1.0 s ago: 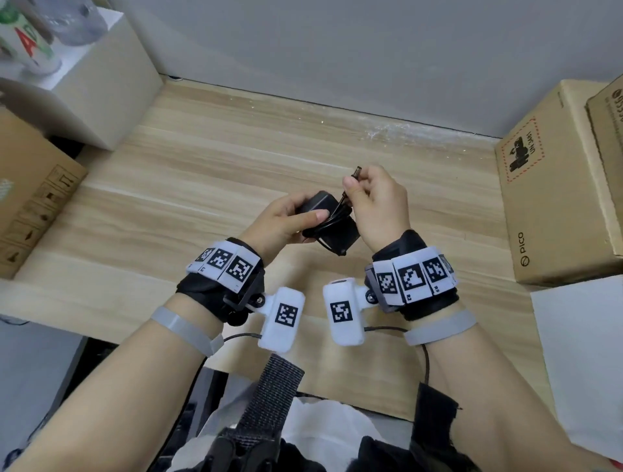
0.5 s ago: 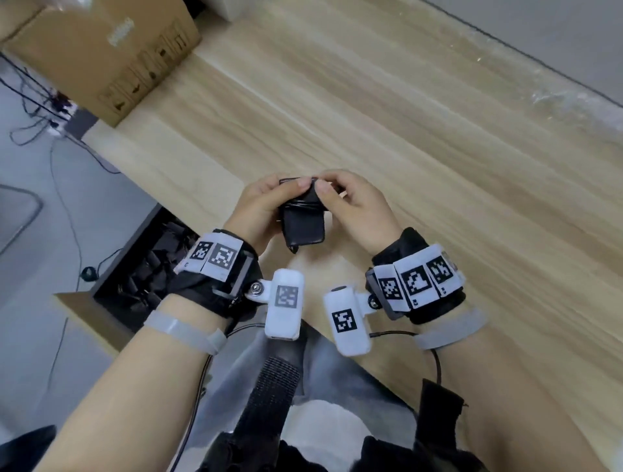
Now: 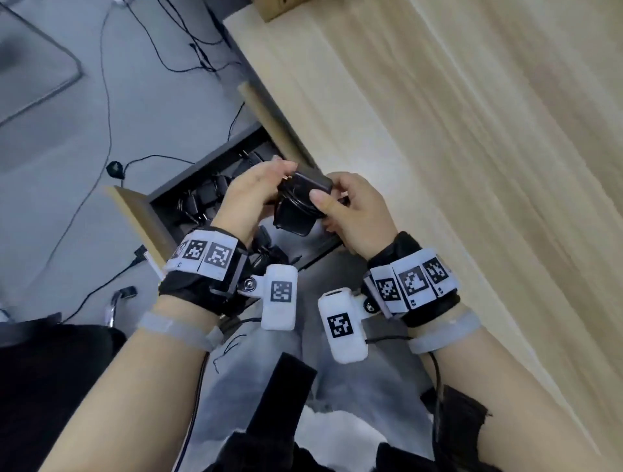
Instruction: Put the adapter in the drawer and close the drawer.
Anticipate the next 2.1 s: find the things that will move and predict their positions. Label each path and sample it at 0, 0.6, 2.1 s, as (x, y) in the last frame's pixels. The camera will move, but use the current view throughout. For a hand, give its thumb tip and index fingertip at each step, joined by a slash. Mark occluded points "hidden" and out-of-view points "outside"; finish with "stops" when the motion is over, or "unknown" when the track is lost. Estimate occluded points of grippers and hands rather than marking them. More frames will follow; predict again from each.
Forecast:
black power adapter with cable: (301, 201) (281, 214) hidden
dark drawer with wooden front: (214, 204) (220, 225) (263, 190)
left hand: (284, 157)/(301, 167) (179, 238)/(137, 235) (219, 216)/(221, 193)
right hand: (303, 188)/(311, 186) (288, 212)/(291, 217) (235, 249)/(240, 241)

